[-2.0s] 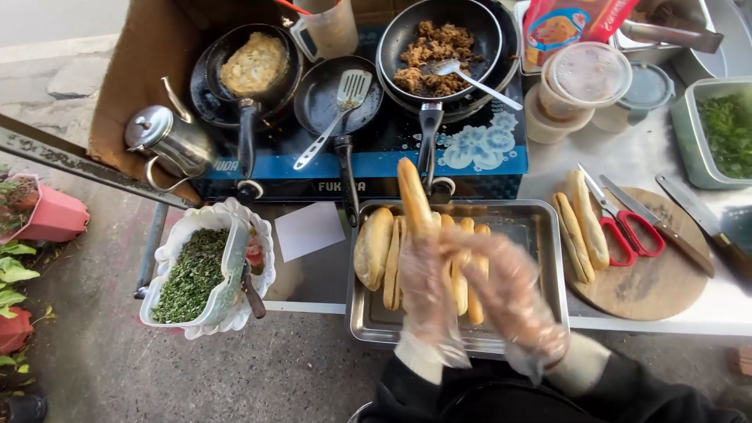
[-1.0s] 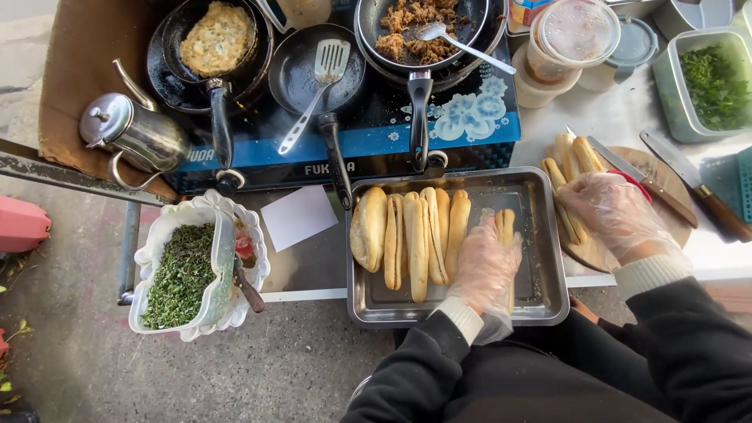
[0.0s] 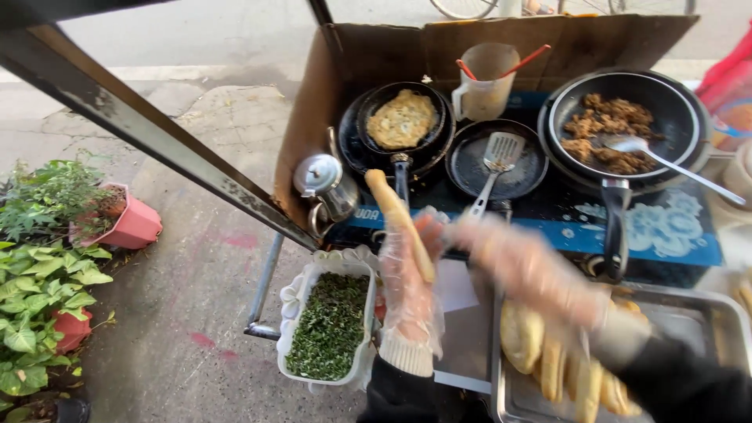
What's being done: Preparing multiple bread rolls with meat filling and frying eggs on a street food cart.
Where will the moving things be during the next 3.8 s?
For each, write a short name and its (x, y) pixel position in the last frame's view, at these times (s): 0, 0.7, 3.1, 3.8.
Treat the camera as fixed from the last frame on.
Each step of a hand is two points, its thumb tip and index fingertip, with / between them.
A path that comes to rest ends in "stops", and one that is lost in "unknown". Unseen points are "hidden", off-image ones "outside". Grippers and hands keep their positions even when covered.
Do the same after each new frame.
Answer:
slotted metal spatula: (491, 174) (508, 176) stops
thin bread roll: (401, 223) (398, 206) hidden hidden
thin bread roll: hidden hidden (479, 257) (521, 268)
left hand: (397, 220)/(409, 207) (408, 218)/(403, 233) (469, 253)/(487, 237) (503, 337)/(526, 266)
right hand: (467, 263)/(442, 241) (492, 221)/(423, 199) (521, 323)/(518, 251) (517, 270)/(511, 241)

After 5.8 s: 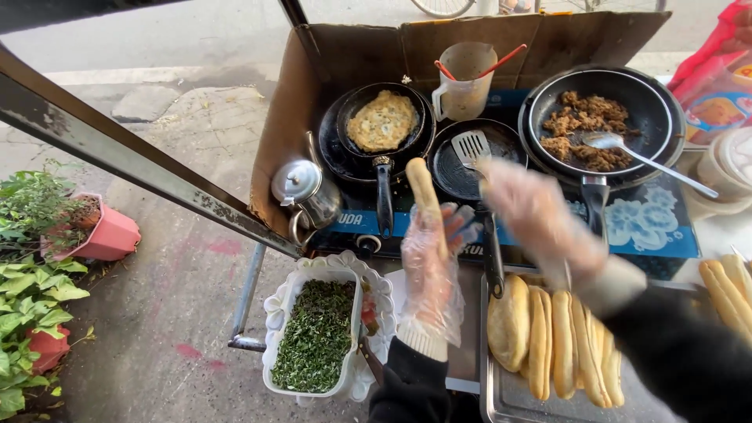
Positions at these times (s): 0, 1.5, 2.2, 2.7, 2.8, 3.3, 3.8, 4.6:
slotted metal spatula: (481, 170) (479, 175) (479, 175) (502, 126) (489, 126) (396, 75) (449, 115) (500, 136)
small black omelette pan: (382, 121) (382, 121) (382, 121) (365, 114) (364, 113) (370, 114) (376, 120) (370, 120)
thin bread roll: (429, 211) (585, 318) hidden hidden hidden hidden hidden hidden
left hand: (429, 205)/(430, 190) (505, 257)/(549, 281) (406, 246)/(388, 217) (388, 164)/(385, 202) (389, 165)/(390, 195) (390, 183)/(386, 207) (376, 190)/(369, 205) (388, 167)/(381, 196)
right hand: (469, 213)/(461, 214) (663, 354)/(611, 294) (526, 187)/(509, 183) (485, 132)/(478, 139) (477, 118)/(471, 132) (397, 82)/(386, 74) (438, 102)/(431, 110) (492, 127)/(487, 135)

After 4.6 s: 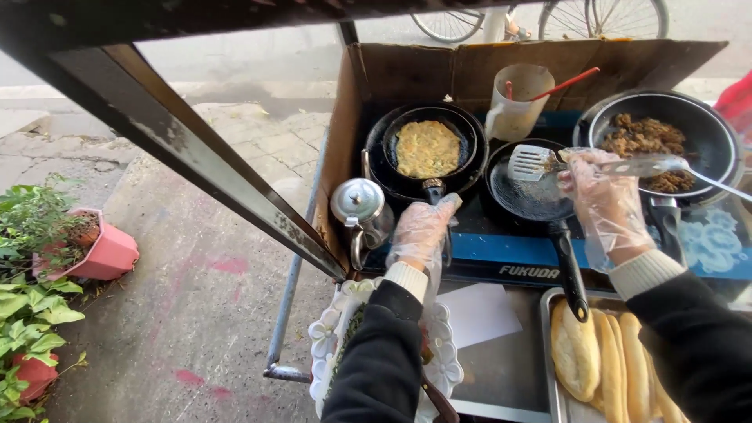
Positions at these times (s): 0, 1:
slotted metal spatula: (582, 166) (519, 201)
left hand: (461, 196)/(445, 224) (588, 318)/(577, 309)
right hand: (570, 156)/(561, 163) (536, 202)/(531, 184)

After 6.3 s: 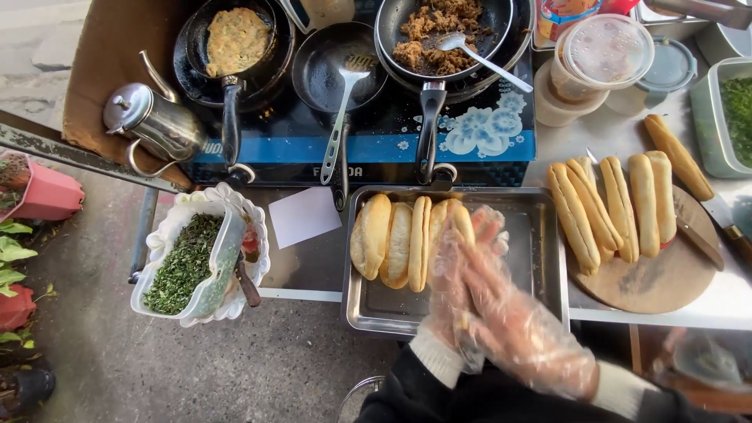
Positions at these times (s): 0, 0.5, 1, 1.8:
thin bread roll: (464, 244) (452, 248) (508, 244) (532, 244)
left hand: (445, 228)/(459, 197) (427, 223)/(450, 196) (508, 253)/(520, 274) (528, 290)/(517, 258)
right hand: (489, 256)/(459, 232) (451, 275)/(436, 217) (485, 183)/(482, 198) (534, 183)/(518, 187)

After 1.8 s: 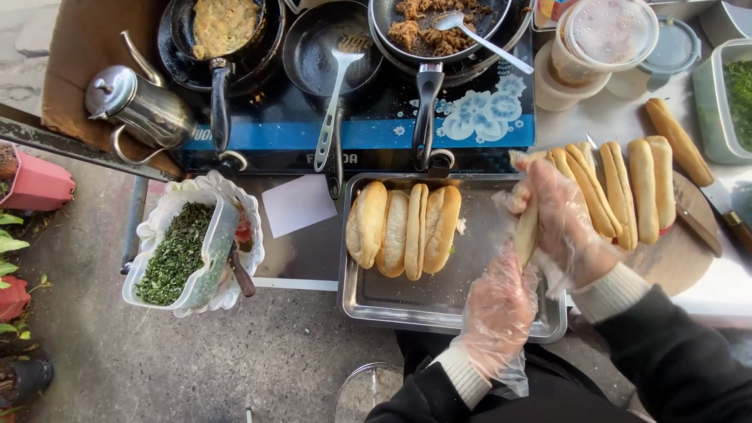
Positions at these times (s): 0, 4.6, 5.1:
thin bread roll: (416, 231) (483, 241) (554, 256)
left hand: (523, 275)/(512, 243) (455, 183)/(496, 216) (512, 176)/(537, 186)
right hand: (530, 167)/(513, 172) (492, 243)/(493, 264) (574, 251)/(540, 211)

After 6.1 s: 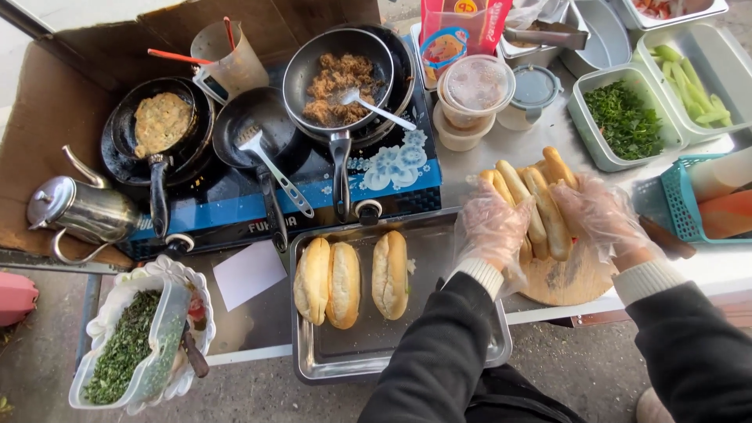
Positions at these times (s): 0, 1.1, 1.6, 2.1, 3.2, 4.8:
bunch of thin bread rolls: (531, 209) (581, 222) (527, 215) (452, 272) stops
left hand: (531, 197)/(491, 176) (568, 197)/(564, 196) (506, 217)/(495, 196) (184, 247)/(158, 252) (323, 298)/(328, 304) unknown
right hand: (559, 186)/(560, 189) (586, 209)/(590, 184) (515, 244)/(520, 258) (438, 252)/(447, 216) (366, 281)/(341, 278) outside

